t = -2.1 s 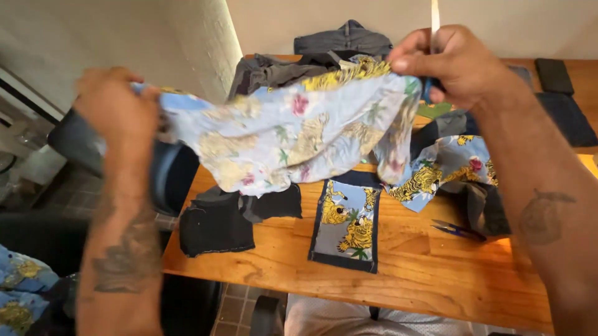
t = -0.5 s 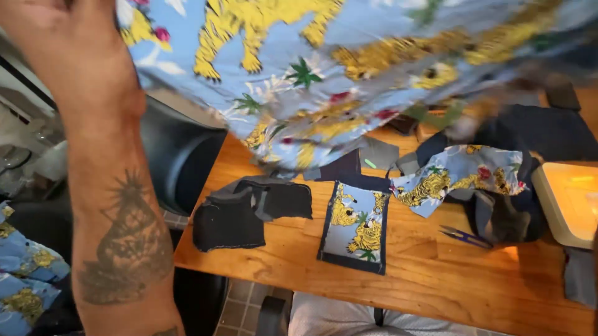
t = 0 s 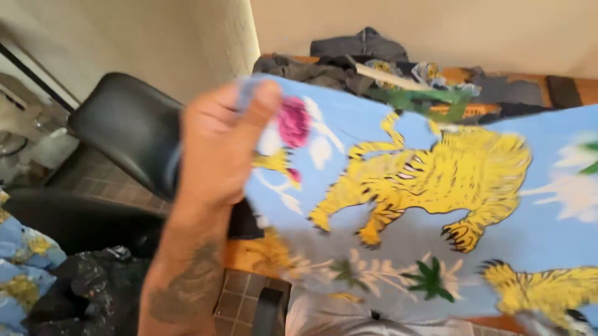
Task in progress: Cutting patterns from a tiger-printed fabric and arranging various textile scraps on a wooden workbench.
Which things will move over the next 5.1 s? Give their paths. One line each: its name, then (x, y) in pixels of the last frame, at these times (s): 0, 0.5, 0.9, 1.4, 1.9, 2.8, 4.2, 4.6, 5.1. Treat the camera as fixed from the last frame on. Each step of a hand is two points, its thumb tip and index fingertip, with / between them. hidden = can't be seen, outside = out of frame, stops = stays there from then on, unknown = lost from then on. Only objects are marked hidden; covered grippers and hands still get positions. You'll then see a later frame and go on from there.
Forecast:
large blue tiger-print fabric: (430, 205) (427, 252) (425, 266) (408, 268) (419, 278) (410, 275) (423, 268) (418, 269) (418, 271)
metal scissors with dark blue handles: hidden hidden (417, 200) (514, 226) (493, 217) (346, 191) (404, 205) stops
left hand: (275, 92)/(286, 111) (342, 176)/(349, 187) (382, 206)/(369, 223) (320, 214)/(328, 203) (311, 296)/(305, 302) (330, 252)/(310, 273) (333, 234)/(333, 210) (332, 234)/(331, 205) (327, 238)/(329, 208)

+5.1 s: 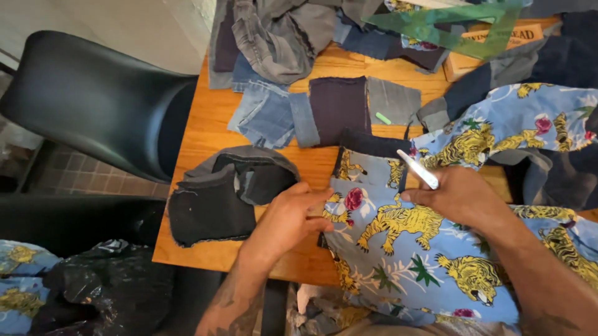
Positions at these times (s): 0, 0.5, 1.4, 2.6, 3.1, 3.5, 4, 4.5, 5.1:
large blue tiger-print fabric: (444, 261) (437, 256) (440, 256) (434, 240) (425, 249) (419, 248) (418, 245) (415, 241) (413, 241)
metal scissors with dark blue handles: (426, 175) (426, 175) (426, 175) (426, 162) (359, 148) (359, 151) (357, 149) (360, 147) (364, 145)
left hand: (332, 226)/(332, 188) (332, 188)/(331, 171) (332, 179)/(329, 172) (345, 154)/(339, 158) (338, 158)/(329, 158) (354, 200)/(338, 203) (335, 192)/(331, 184) (333, 206)/(338, 188) (339, 202)/(342, 185)
right hand: (399, 193)/(431, 206) (399, 203)/(415, 206) (401, 191)/(417, 199) (408, 171)/(421, 183) (350, 159)/(347, 158) (341, 169)/(342, 164) (343, 173)/(342, 165) (341, 171)/(346, 164) (343, 171)/(345, 161)

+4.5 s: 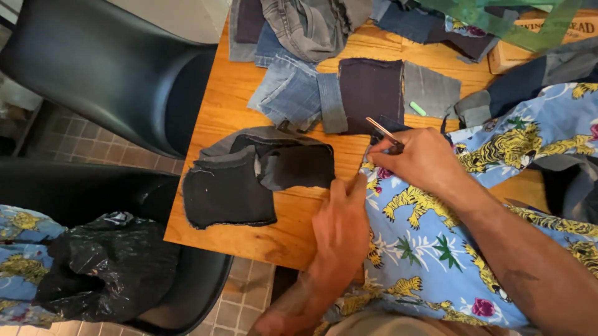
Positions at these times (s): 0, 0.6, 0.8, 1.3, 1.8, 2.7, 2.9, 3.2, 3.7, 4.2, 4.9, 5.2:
large blue tiger-print fabric: (444, 243) (442, 243) (443, 243) (443, 246) (445, 246) (443, 245) (443, 244) (442, 250) (444, 252) (436, 251) (429, 254) (429, 254)
metal scissors with dark blue handles: (392, 139) (397, 137) (400, 127) (388, 132) (394, 129) (390, 131) (384, 145) (386, 155) (387, 157) (386, 160) stops
left hand: (357, 199)/(364, 180) (364, 195)/(367, 177) (364, 195)/(368, 178) (370, 198)/(370, 179) (368, 197)/(368, 179) (366, 201)/(365, 188) (364, 202)/(365, 180) (363, 201)/(364, 180) (382, 266)/(360, 255) (357, 257)/(353, 261) (353, 258)/(355, 253) (351, 258)/(354, 256)
right hand: (370, 162)/(374, 156) (371, 162)/(373, 152) (376, 156)/(376, 151) (372, 153)/(377, 151) (372, 151)/(376, 149) (373, 148)/(379, 150) (370, 148)/(381, 144) (366, 158)/(372, 154) (366, 176)/(376, 151) stops

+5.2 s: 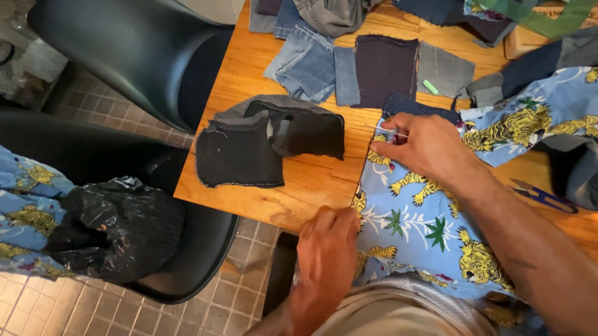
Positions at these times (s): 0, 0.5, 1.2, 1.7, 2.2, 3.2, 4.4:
large blue tiger-print fabric: (430, 219) (430, 220) (429, 224) (433, 224) (436, 225) (453, 211) (456, 212)
metal scissors with dark blue handles: (396, 133) (397, 136) (393, 135) (397, 140) (470, 144) (479, 131) (477, 134)
left hand: (352, 219)/(356, 217) (358, 220)/(357, 216) (363, 202)/(369, 158) (354, 217)/(375, 158) (353, 214)/(379, 154) (391, 174)/(390, 129) (392, 174)/(377, 146)
right hand: (374, 146)/(386, 125) (374, 145)/(386, 125) (372, 148)/(382, 125) (380, 148)/(380, 128) (452, 145)/(441, 128) (464, 152)/(465, 150) (454, 151)/(464, 150)

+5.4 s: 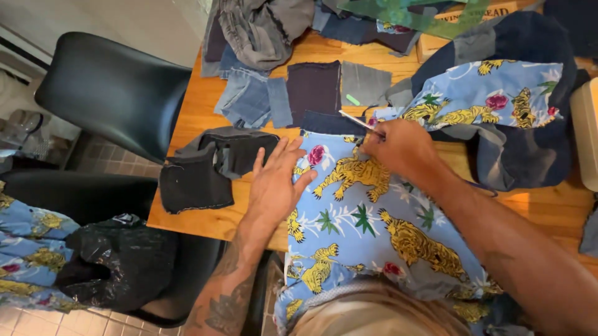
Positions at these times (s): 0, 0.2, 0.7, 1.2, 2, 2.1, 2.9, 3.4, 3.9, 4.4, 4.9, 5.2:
left hand: (317, 174)/(305, 155) (317, 173)/(304, 154) (314, 168)/(305, 151) (301, 149)/(303, 137) (304, 157)/(304, 147) (305, 156)/(304, 147) (305, 156)/(304, 147) (305, 155)/(304, 144) (303, 164)/(300, 127) (304, 154)/(299, 152) (293, 154)/(295, 152) (298, 145)/(300, 143)
right hand: (363, 145)/(371, 146) (362, 139)/(368, 141) (363, 145)/(369, 145) (364, 147)/(372, 144) (361, 147)/(371, 143) (360, 147)/(371, 143) (362, 146)/(372, 144) (362, 147)/(372, 145) (362, 147)/(370, 144) (363, 161)/(369, 154) (356, 164)/(363, 155) (361, 154)/(368, 147)

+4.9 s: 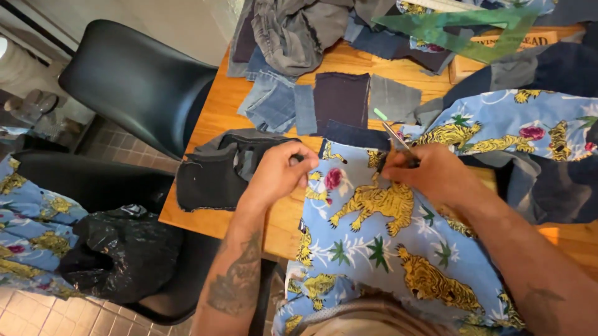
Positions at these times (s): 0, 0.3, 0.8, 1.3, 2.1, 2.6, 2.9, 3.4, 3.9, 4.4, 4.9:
left hand: (314, 164)/(316, 162) (318, 155)/(320, 153) (320, 155)/(320, 153) (318, 156)/(316, 152) (318, 160)/(316, 154) (318, 160)/(319, 150) (318, 159)/(319, 150) (319, 155)/(321, 150) stops
right hand: (380, 181)/(387, 173) (384, 171)/(390, 165) (382, 166)/(390, 164) (384, 164)/(391, 165) (388, 170)/(401, 168) (388, 167)/(393, 167) (385, 166)/(393, 166) (383, 166)/(393, 165) (383, 167)/(392, 165) (384, 169)/(393, 166) (389, 170)/(401, 170)

